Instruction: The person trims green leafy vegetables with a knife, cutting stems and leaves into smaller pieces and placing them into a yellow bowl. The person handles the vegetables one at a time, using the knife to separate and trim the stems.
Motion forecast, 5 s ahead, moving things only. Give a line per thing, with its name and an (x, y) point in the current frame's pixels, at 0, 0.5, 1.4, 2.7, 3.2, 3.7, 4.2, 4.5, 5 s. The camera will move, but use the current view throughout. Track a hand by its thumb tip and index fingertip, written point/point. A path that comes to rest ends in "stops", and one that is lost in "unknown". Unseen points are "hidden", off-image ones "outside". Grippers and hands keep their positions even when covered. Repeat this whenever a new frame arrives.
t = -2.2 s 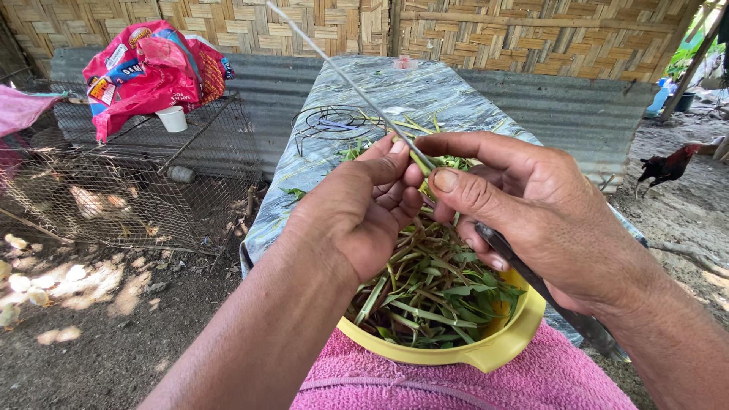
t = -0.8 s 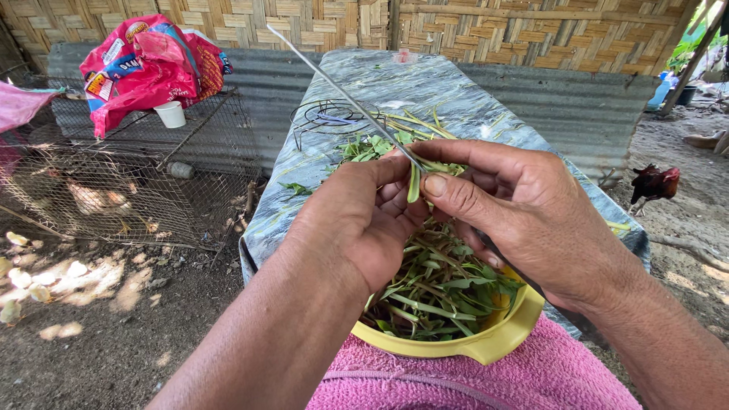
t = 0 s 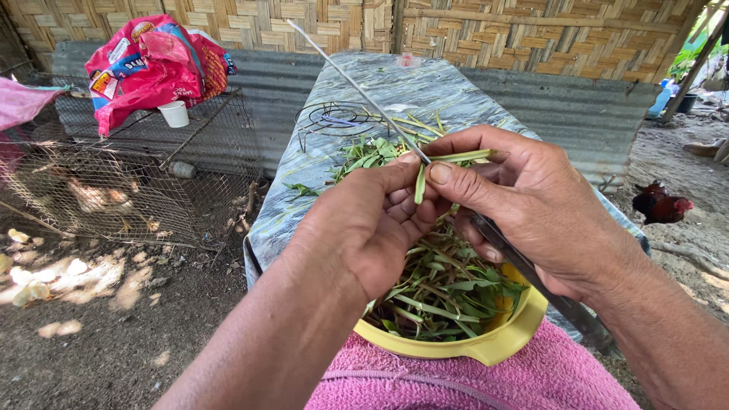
long knife with dark handle: (442, 177) (474, 180) (466, 201) (431, 175) (433, 173) (437, 170) (436, 171) (442, 168) (436, 173)
green vegetable stem: (444, 159) (488, 137) (491, 186) hidden hidden hidden hidden hidden hidden
reddish-green vegetable stem: hidden hidden hidden (400, 148) (403, 151) (398, 136) (420, 155) (426, 158) (432, 168)
left hand: (409, 157)/(419, 163) (382, 167)/(382, 156) (409, 218)/(428, 210) (383, 136)/(389, 142) (388, 139)/(390, 148) (388, 135)/(392, 144) (404, 151)/(412, 157) (395, 146)/(409, 157) (400, 155)/(410, 162)
right hand: (444, 173)/(423, 158) (469, 154)/(455, 170) (470, 195)/(452, 178) (450, 190)/(426, 149) (455, 189)/(427, 153) (456, 187)/(430, 152) (455, 183)/(432, 161) (459, 179)/(433, 155) (454, 183)/(428, 156)

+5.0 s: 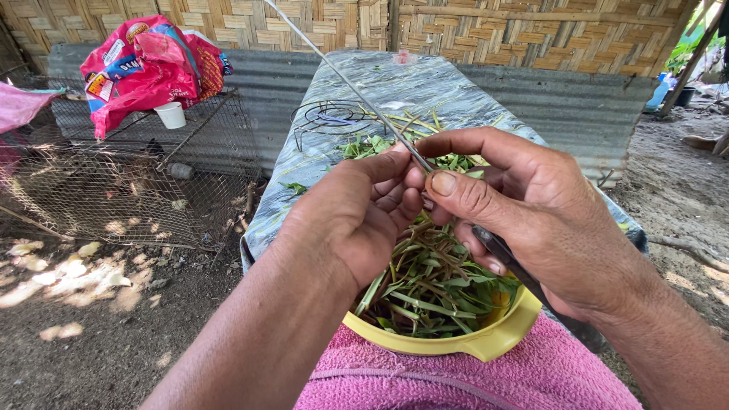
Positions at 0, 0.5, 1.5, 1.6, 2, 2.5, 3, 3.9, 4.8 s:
long knife with dark handle: (429, 171) (428, 172) (431, 179) (432, 180) (426, 186) (428, 187) (431, 188) (458, 211) (503, 172)
reddish-green vegetable stem: (426, 166) (438, 171) (454, 179) (454, 181) (451, 186) (445, 184) (435, 176) hidden hidden
left hand: (394, 154)/(405, 160) (395, 153)/(405, 154) (391, 158)/(404, 161) (391, 163)/(404, 164) (393, 166)/(400, 170) (394, 172)/(402, 173) (395, 176)/(399, 178) (402, 191)/(397, 155) (428, 197)/(449, 195)
right hand: (447, 180)/(422, 154) (445, 185)/(429, 161) (444, 188)/(415, 150) (447, 186)/(416, 155) (436, 200)/(421, 160) (430, 194)/(406, 161) (432, 187)/(413, 163) (454, 174)/(436, 211) (514, 139)/(484, 156)

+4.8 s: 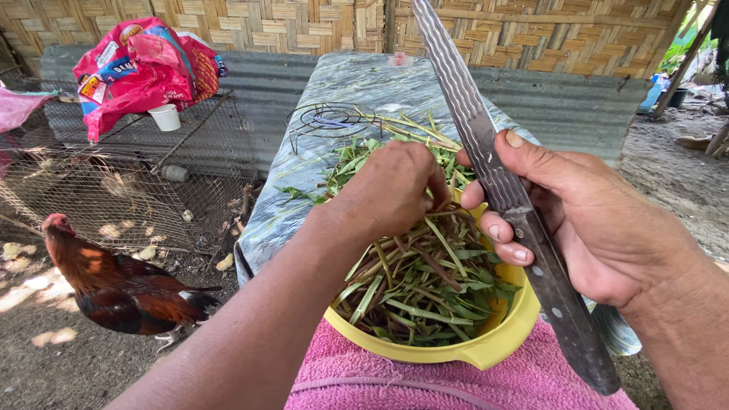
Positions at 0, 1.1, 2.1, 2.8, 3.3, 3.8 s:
long knife with dark handle: (499, 177) (430, 170) (433, 165) (428, 171) (428, 173) (421, 175)
reddish-green vegetable stem: hidden (402, 140) (403, 139) (412, 156) stops
left hand: (424, 201)/(445, 199) (383, 133)/(393, 133) (395, 141)/(407, 142) (389, 144)/(399, 150) (385, 141)/(392, 146) (388, 155)/(400, 159)
right hand: (510, 144)/(480, 160) (450, 184)/(423, 142) (452, 178)/(428, 142) (444, 187)/(421, 148) (445, 187)/(422, 147) (434, 193)/(416, 150)

